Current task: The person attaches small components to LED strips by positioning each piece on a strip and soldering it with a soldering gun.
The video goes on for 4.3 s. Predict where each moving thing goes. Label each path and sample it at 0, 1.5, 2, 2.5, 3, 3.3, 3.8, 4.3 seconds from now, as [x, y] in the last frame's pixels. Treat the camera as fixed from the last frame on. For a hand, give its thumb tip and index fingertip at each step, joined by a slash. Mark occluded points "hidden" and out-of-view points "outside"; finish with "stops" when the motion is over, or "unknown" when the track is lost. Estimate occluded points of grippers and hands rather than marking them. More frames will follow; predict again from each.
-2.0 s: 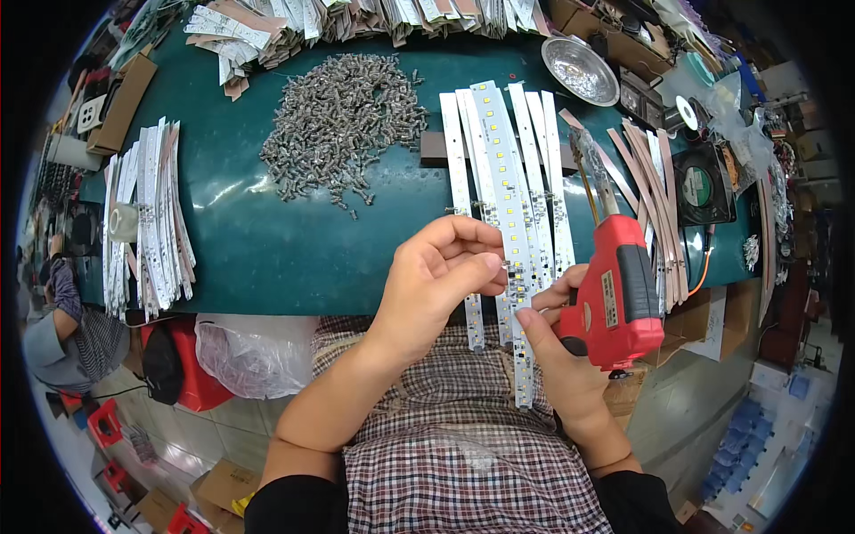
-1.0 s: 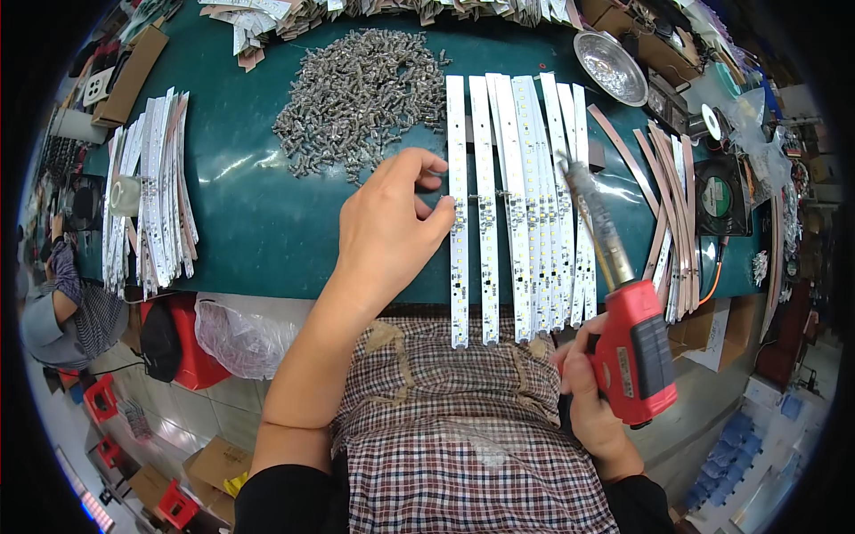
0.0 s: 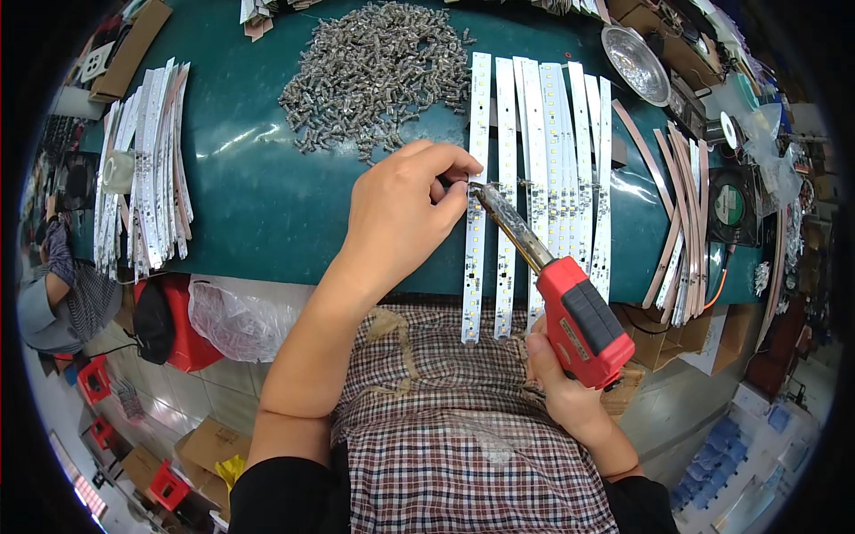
red soldering gun: [574, 307] [578, 308] [756, 325] [693, 202] [692, 204] [693, 202] [738, 215] [795, 284]
white LED strip: hidden hidden hidden hidden hidden hidden [697, 174] [774, 221]
small gray component: hidden hidden hidden hidden hidden [371, 166] [364, 150] [409, 163]
left hand: [454, 188]/[468, 167] [455, 185]/[469, 170] [455, 188]/[467, 172] [472, 215]/[477, 166] [440, 185]/[438, 153] [361, 168]/[361, 156] [361, 157]/[359, 148] [397, 155]/[404, 149]
right hand: [524, 346]/[528, 332] [532, 336]/[538, 342] [713, 312]/[723, 299] [683, 227]/[710, 213] [688, 228]/[713, 214] [688, 226]/[713, 212] [710, 232]/[739, 222] [761, 244]/[777, 250]

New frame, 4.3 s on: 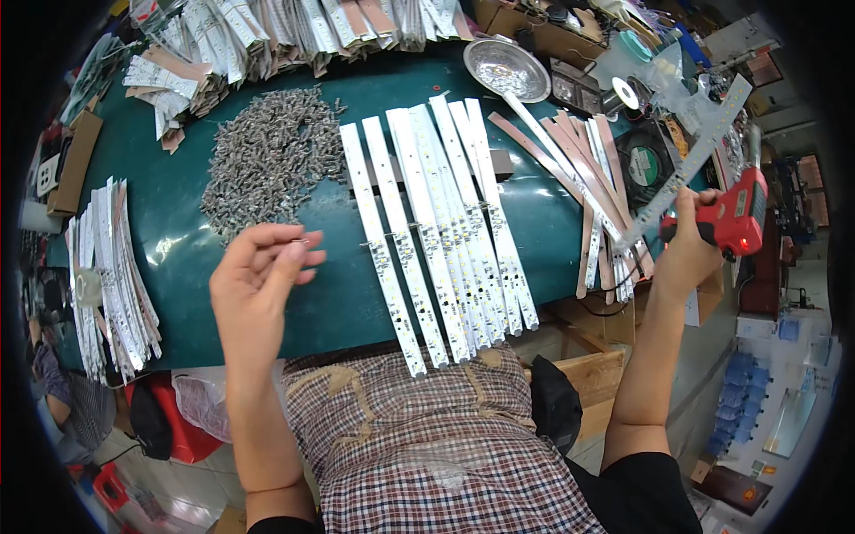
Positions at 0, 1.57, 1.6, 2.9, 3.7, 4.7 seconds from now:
red soldering gun: [737, 214] [564, 238] [567, 241] [597, 315] [508, 322] [519, 323]
white LED strip: [693, 163] [451, 260] [451, 260] [371, 250] stops
small gray component: [305, 242] [447, 293] [447, 293] [367, 237] stops
left hand: [292, 238]/[298, 230] [439, 292]/[426, 269] [440, 293]/[425, 269] [360, 239]/[350, 219] [357, 241]/[366, 221] [356, 240]/[366, 220]
right hand: [685, 192]/[706, 189] [482, 301]/[507, 264] [482, 301]/[508, 265] [519, 357]/[542, 312] [469, 361]/[471, 355] [468, 362]/[476, 362]

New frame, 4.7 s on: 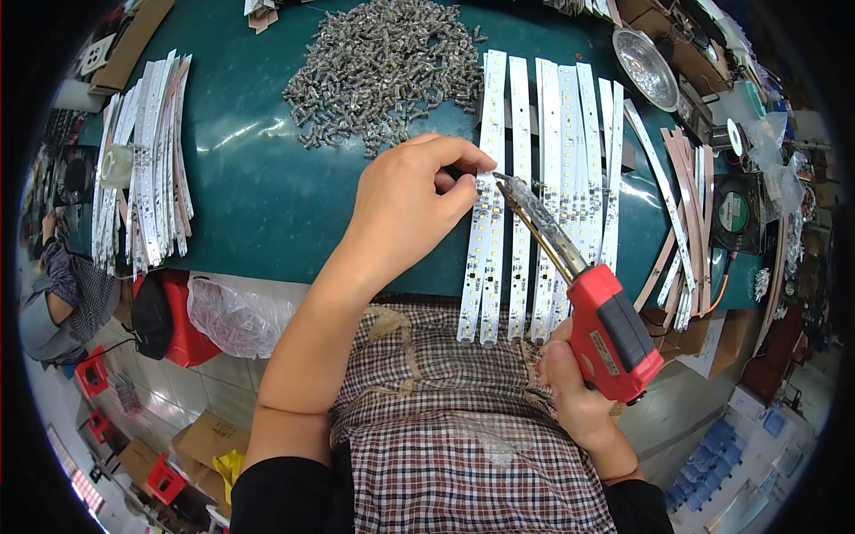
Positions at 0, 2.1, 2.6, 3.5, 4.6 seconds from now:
red soldering gun: [607, 320] [606, 319] [600, 316] [718, 237] [738, 263]
white LED strip: [481, 199] [497, 200] [498, 198] [498, 198] [554, 204]
white LED strip: [671, 204] [671, 204] [671, 204] [671, 204] [726, 193]
bunch of white LED strips: [576, 198] [576, 198] [576, 198] [576, 198] [605, 211]
small gray component: [476, 179] [488, 181] [488, 181] [482, 183] [538, 190]
left hand: [465, 180]/[481, 162] [474, 184]/[491, 164] [474, 184]/[491, 164] [475, 192]/[489, 164] [546, 222]/[549, 162]
right hand: [546, 345]/[551, 346] [550, 344]/[556, 331] [549, 342]/[553, 340] [691, 251]/[725, 244] [712, 268]/[745, 263]

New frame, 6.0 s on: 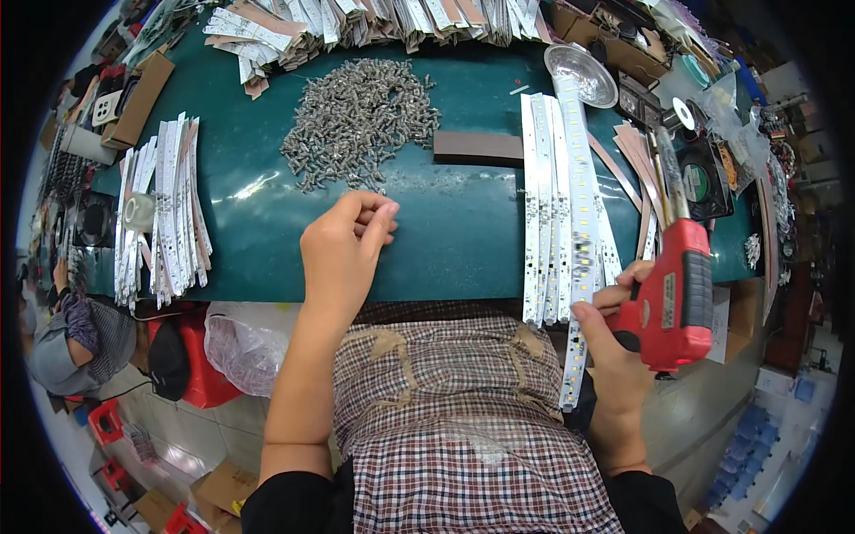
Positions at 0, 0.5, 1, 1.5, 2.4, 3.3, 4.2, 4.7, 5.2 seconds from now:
red soldering gun: [679, 287] [616, 280] [615, 275] [616, 275] [604, 288] [575, 302] [608, 300] [600, 295] [603, 294]
white LED strip: [583, 238] [510, 233] [511, 230] [515, 232] [523, 242] [510, 237] [535, 237] stops
small gray component: [393, 206] [494, 240] [501, 245] [506, 248] [510, 253] hidden hidden hidden hidden
left hand: [392, 212]/[388, 210] [485, 241]/[488, 228] [491, 243]/[490, 227] [496, 247]/[494, 229] [503, 253]/[495, 235] [497, 253]/[490, 233] [450, 213]/[463, 200] [469, 221]/[473, 224] [480, 227]/[488, 222]
right hand: [574, 314]/[621, 273] [521, 313]/[564, 277] [520, 311]/[560, 277] [521, 313]/[559, 278] [510, 320]/[550, 287] [504, 317]/[543, 295] [521, 325]/[554, 294] [521, 320]/[545, 285] [521, 320]/[544, 282]

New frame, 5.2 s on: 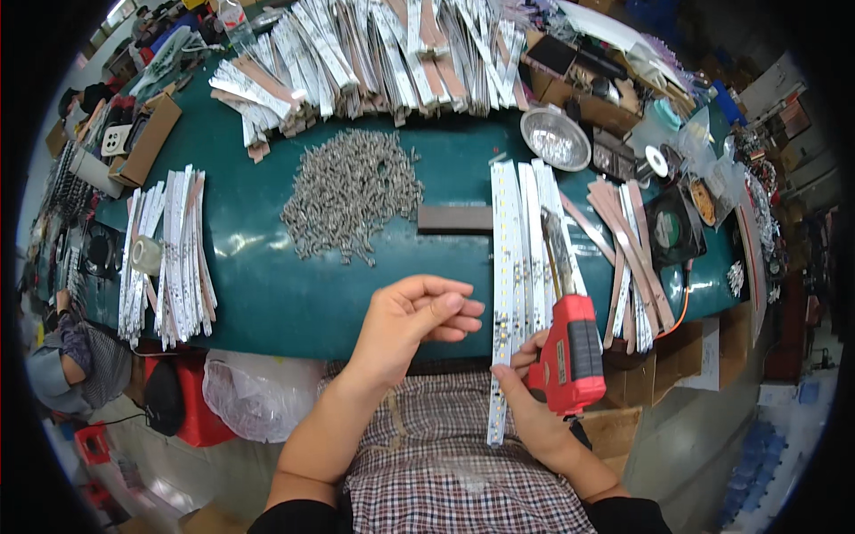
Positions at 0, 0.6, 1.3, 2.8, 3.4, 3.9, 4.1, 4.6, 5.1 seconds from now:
red soldering gun: [572, 347] [572, 347] [572, 346] [556, 364] [563, 351] [593, 366] [579, 372] [562, 365] [561, 364]
white LED strip: [504, 302] [499, 303] [498, 303] [491, 302] [477, 292] [475, 277] stops
small gray component: hidden hidden [479, 309] [482, 312] [470, 290] [467, 268] stops
left hand: [457, 295]/[466, 289] [464, 301]/[475, 294] [468, 305]/[477, 296] [478, 312]/[478, 303] [468, 288]/[465, 283] [459, 269]/[453, 253] [460, 272]/[461, 255] [460, 270]/[467, 259] [460, 271]/[469, 259]
right hand: [497, 374]/[517, 339] [494, 376]/[515, 341] [495, 374]/[514, 344] [485, 382]/[516, 349] [500, 370]/[532, 338] [546, 390]/[556, 357] [531, 399]/[539, 389] [519, 391]/[525, 385] [520, 387]/[524, 378]

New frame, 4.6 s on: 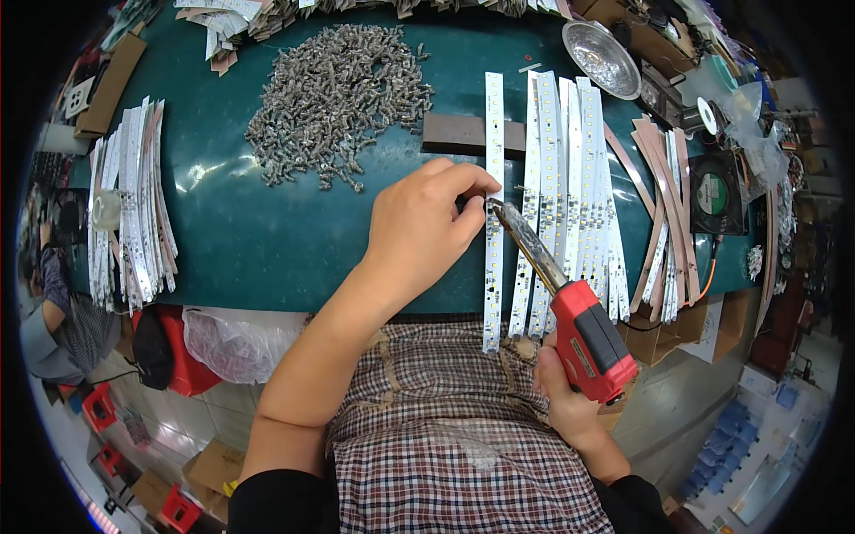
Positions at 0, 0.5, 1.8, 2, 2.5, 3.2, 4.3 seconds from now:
red soldering gun: [586, 331] [586, 330] [588, 331] [586, 331] [666, 354] [678, 216] [778, 392]
left hand: [476, 201]/[486, 187] [475, 201]/[488, 187] [475, 200]/[488, 186] [475, 201]/[489, 187] [481, 200]/[490, 189] [488, 236]/[498, 183] [370, 160]/[358, 152]
right hand: [534, 355]/[541, 347] [536, 351]/[541, 340] [540, 351]/[541, 351] [537, 350]/[539, 349] [611, 362]/[616, 351] [671, 234]/[700, 220] [745, 361]/[773, 355]

